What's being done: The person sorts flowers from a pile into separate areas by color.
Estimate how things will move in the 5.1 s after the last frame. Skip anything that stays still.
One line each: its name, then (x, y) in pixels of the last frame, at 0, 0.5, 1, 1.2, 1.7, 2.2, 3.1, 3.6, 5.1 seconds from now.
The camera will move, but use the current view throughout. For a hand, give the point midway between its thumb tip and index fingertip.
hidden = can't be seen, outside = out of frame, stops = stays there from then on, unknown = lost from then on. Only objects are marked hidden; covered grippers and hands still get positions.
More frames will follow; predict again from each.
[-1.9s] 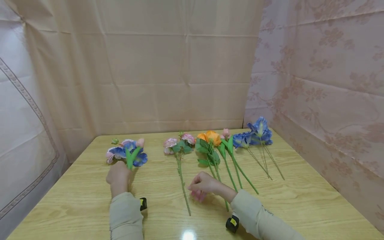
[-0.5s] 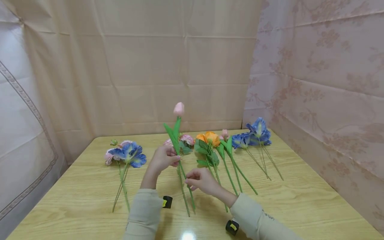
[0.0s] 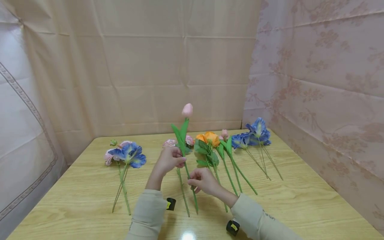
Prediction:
pink tulip with green leaves: (184, 154) (188, 153) (202, 152) (209, 152) (220, 152) (225, 155) (226, 158) stops
right hand: (188, 181) (193, 179) (205, 172) (211, 170) (222, 167) (229, 168) (232, 173) (231, 174) (223, 177)

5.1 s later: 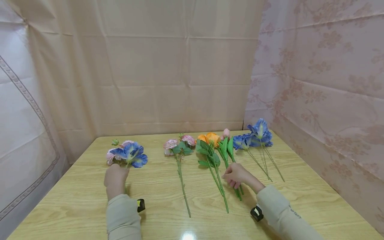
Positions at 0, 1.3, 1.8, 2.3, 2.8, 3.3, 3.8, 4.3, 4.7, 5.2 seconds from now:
blue iris: hidden (125, 151) (136, 133) (162, 122) (181, 125) (194, 132) (192, 132) (191, 134) (189, 139) (189, 151)
right hand: (224, 178) (224, 180) (222, 179) (214, 174) (200, 174) (193, 179) (193, 180) (195, 178) (194, 180) (196, 186)

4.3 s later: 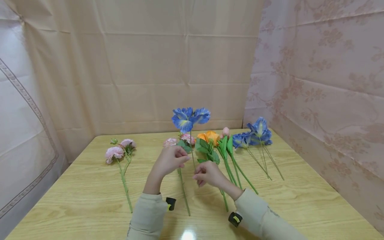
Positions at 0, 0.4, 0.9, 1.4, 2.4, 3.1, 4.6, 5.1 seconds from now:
blue iris: (190, 133) (188, 138) (188, 150) (188, 154) (188, 154) (188, 154) (187, 154) (204, 138)
left hand: (189, 158) (189, 158) (189, 158) (188, 158) (170, 158) (143, 162) unknown
right hand: (194, 177) (193, 178) (196, 185) (196, 186) (197, 185) (197, 186) (195, 187) (211, 173)

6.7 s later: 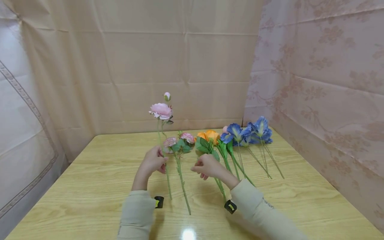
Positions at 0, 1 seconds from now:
pink peony spray with bud: (162, 135) (181, 146)
left hand: (167, 158) (176, 159)
right hand: (194, 170) (186, 179)

